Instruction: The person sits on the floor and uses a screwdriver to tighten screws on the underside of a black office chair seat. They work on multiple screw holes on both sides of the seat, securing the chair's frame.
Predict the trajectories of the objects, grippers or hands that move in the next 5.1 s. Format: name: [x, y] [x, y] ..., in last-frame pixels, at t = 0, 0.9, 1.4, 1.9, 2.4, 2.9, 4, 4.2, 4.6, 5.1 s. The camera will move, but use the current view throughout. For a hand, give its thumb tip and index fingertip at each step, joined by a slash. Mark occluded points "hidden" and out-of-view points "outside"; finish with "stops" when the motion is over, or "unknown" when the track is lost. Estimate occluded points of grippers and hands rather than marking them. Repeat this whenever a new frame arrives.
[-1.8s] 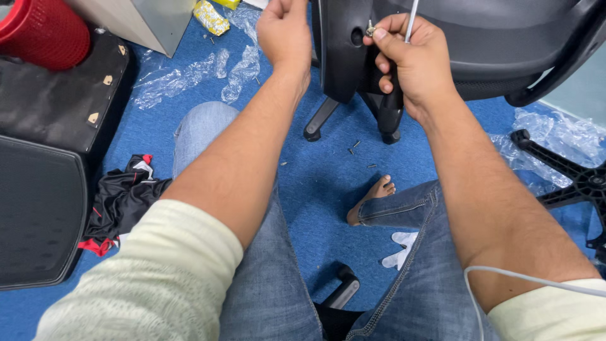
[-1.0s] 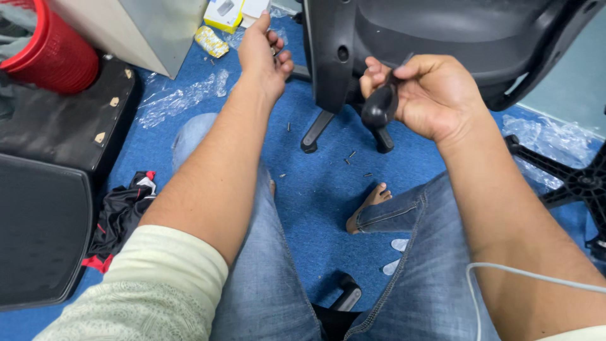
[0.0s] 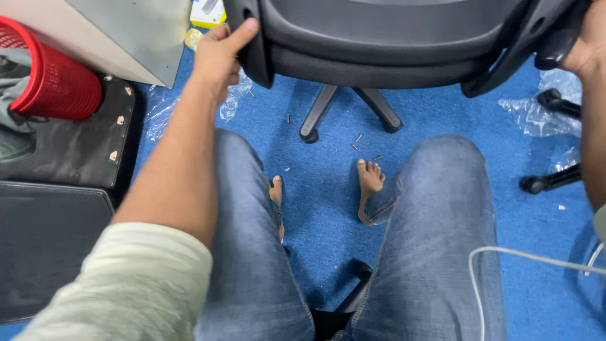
black-handled screwdriver: [559, 43] [537, 82] [546, 78] [563, 91] [570, 100] [555, 118] [462, 124] [440, 141] [508, 102] [483, 184]
black office chair: [388, 28] [391, 26] [386, 10] [383, 3] outside outside outside outside outside outside
left hand: [253, 25]/[245, 43] outside/[241, 27] [226, 16]/[240, 43] [215, 35]/[234, 66] [212, 39]/[225, 82] outside [475, 51]/[467, 82] [492, 67]/[472, 105] [530, 132]/[506, 111] [544, 131]/[509, 160]
right hand: outside [603, 16]/[536, 16] [605, 13]/[544, 15] outside/[558, 20] outside/[557, 40] [576, 69]/[546, 76] [469, 126]/[470, 107] outside [561, 96]/[523, 102] [557, 98]/[533, 96]

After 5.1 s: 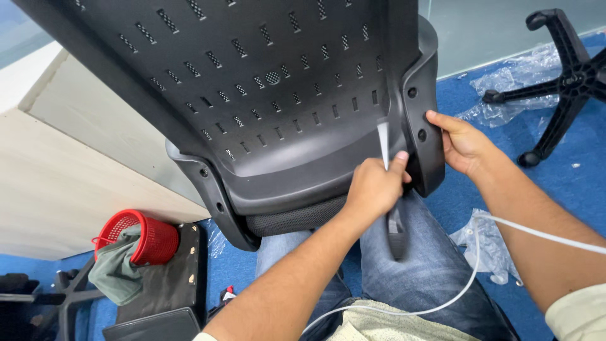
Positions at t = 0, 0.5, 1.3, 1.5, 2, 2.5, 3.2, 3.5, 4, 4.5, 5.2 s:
black-handled screwdriver: [393, 204] [429, 195] [420, 198] [417, 196] [417, 194] [415, 194] [417, 188] [425, 193] [434, 197] [434, 192] [427, 187]
black office chair: [289, 112] [298, 104] [298, 105] [299, 103] [300, 106] [297, 103] [292, 99] [293, 99] [289, 101] stops
left hand: [404, 154]/[404, 179] [421, 146]/[418, 165] [397, 141]/[419, 170] [395, 141]/[424, 160] [390, 138]/[428, 155] [380, 142]/[411, 164] [372, 135]/[407, 160] [374, 136]/[413, 153] [387, 136]/[431, 139] [383, 136]/[429, 139] [386, 129]/[403, 165]
right hand: [431, 114]/[419, 119] [433, 110]/[419, 116] [433, 109]/[420, 119] [434, 108]/[422, 118] [418, 108]/[421, 112] [422, 107]/[418, 111] [424, 126]/[430, 123] [403, 174]/[400, 163] [419, 185]/[410, 173] [410, 178]/[402, 171] [433, 91]/[425, 87]

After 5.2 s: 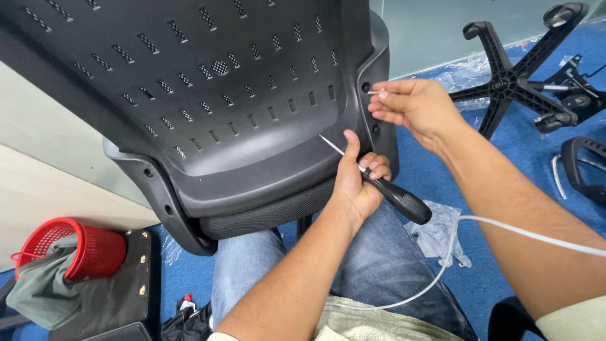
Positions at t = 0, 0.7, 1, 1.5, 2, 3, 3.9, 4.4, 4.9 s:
left hand: [342, 130]/[358, 165] [342, 129]/[359, 162] [340, 130]/[363, 160] [330, 134]/[363, 164] [330, 132]/[361, 165] [335, 133]/[369, 159] [333, 134]/[371, 158] [336, 132]/[374, 157] [337, 134]/[378, 152]
right hand: [383, 93]/[377, 88] [376, 93]/[376, 85] [380, 93]/[379, 87] [383, 97]/[380, 93] [369, 87]/[381, 80] [364, 90]/[376, 91] [361, 114]/[373, 112] [379, 188]/[398, 173] [364, 88]/[375, 88]

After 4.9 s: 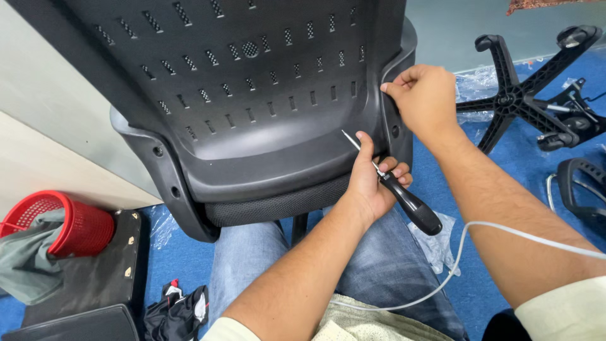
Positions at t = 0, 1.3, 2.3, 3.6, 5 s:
black-handled screwdriver: [394, 188] [394, 188] [393, 189] [391, 197] [437, 189]
left hand: [354, 129]/[392, 151] [347, 130]/[413, 139] [352, 131]/[397, 152] [357, 130]/[377, 165] [333, 143]/[379, 167]
right hand: [385, 86]/[395, 88] [389, 173]/[378, 164] [410, 136]/[412, 128] [403, 131]/[417, 118] [454, 204]/[439, 178]

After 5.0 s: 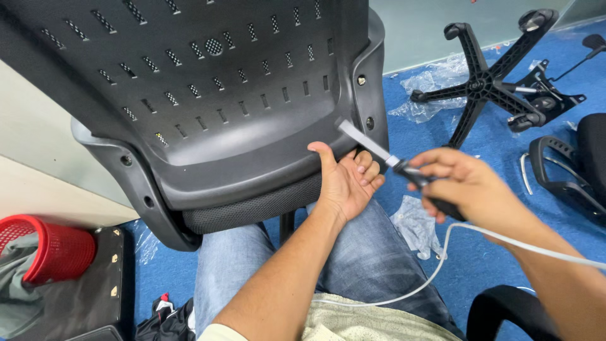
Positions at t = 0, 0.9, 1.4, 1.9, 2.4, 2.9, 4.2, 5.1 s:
black-handled screwdriver: [412, 175] [421, 177] [414, 180] [407, 179] [417, 170] [416, 169] [424, 166] [430, 157]
left hand: [307, 140]/[355, 159] [376, 136]/[362, 149] [376, 146]/[363, 157] [378, 145]/[368, 153] [377, 143]/[365, 153] stops
right hand: [429, 189]/[413, 165] [433, 191]/[421, 172] [432, 184]/[417, 172] [413, 196]/[409, 184] [429, 171]/[419, 181] [428, 174]/[425, 185] [432, 183]/[441, 178] [442, 181]/[446, 155]

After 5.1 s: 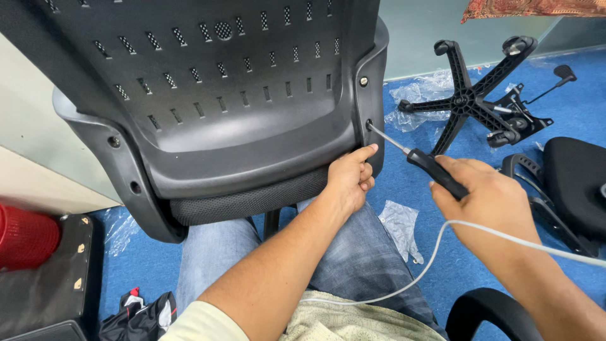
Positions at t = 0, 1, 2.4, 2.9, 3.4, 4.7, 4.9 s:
black-handled screwdriver: [423, 163] [420, 169] [423, 167] [421, 169] [422, 164] [429, 125] [398, 110]
right hand: [433, 186]/[438, 162] [437, 165]/[415, 178] [432, 187]/[441, 166] [427, 189]/[436, 171] [449, 170]/[423, 175] [429, 132]/[420, 137] [389, 102]/[385, 111]

